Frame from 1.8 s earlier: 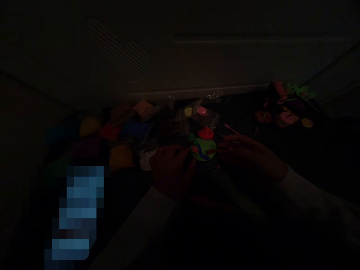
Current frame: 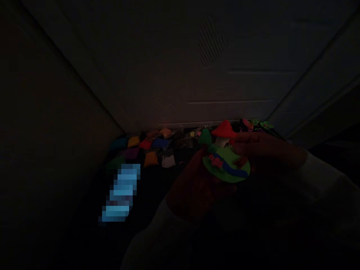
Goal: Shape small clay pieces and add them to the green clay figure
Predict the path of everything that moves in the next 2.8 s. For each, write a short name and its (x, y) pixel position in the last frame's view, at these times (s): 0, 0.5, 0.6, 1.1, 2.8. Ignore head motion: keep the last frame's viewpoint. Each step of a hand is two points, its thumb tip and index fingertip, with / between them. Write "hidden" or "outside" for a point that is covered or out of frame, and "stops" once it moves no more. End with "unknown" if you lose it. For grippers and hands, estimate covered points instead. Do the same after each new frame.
green clay figure with red mushroom house: (226, 160) (219, 132) (211, 120) (195, 96) (210, 102)
right hand: (233, 149)/(223, 144) (227, 119)/(213, 114) (228, 104)/(214, 102) (238, 99)/(238, 91) (228, 112)/(222, 109)

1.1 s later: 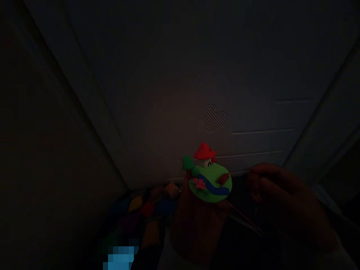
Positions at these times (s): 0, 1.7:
green clay figure with red mushroom house: (210, 179) (228, 190)
left hand: (197, 182)/(211, 167) (215, 177)/(228, 168)
right hand: (258, 183)/(254, 172) (254, 213)/(244, 204)

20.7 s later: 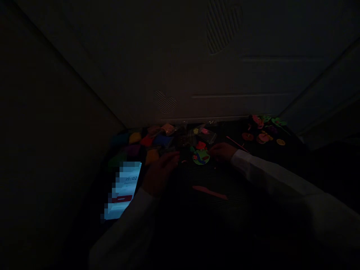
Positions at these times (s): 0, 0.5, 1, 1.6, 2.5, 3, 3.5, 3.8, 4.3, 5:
flat pink plastic clay knife: (210, 192) (209, 192) (234, 187) (234, 164) stops
left hand: (178, 159)/(179, 154) (185, 162)/(185, 161) (188, 170)/(187, 167) (197, 179)/(198, 179) (196, 176)/(193, 175) (194, 173)/(191, 172) (189, 165)/(191, 165) (191, 169)/(193, 169) (201, 181)/(198, 170) (201, 184)/(199, 168)
right hand: (207, 152)/(209, 156) (214, 191)/(212, 187) (239, 191)/(236, 190) (208, 182)/(202, 174) (214, 171)/(213, 169) (208, 178)/(211, 175) (207, 180)/(209, 174) (208, 182)/(207, 173) (206, 185)/(202, 178) (205, 187)/(202, 182)

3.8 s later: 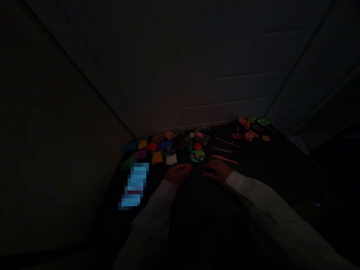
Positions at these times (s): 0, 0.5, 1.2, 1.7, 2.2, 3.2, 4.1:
left hand: (188, 165)/(190, 166) (196, 173)/(194, 166) (196, 175)/(195, 164) (197, 175)/(196, 166) (194, 171)/(192, 165) (192, 168)/(190, 163) (190, 166)/(187, 161)
right hand: (204, 175)/(203, 169) (199, 174)/(196, 169) (199, 176)/(197, 173) (199, 177)/(198, 173) (202, 173)/(201, 171) (204, 173)/(202, 171) (206, 170)/(206, 169)

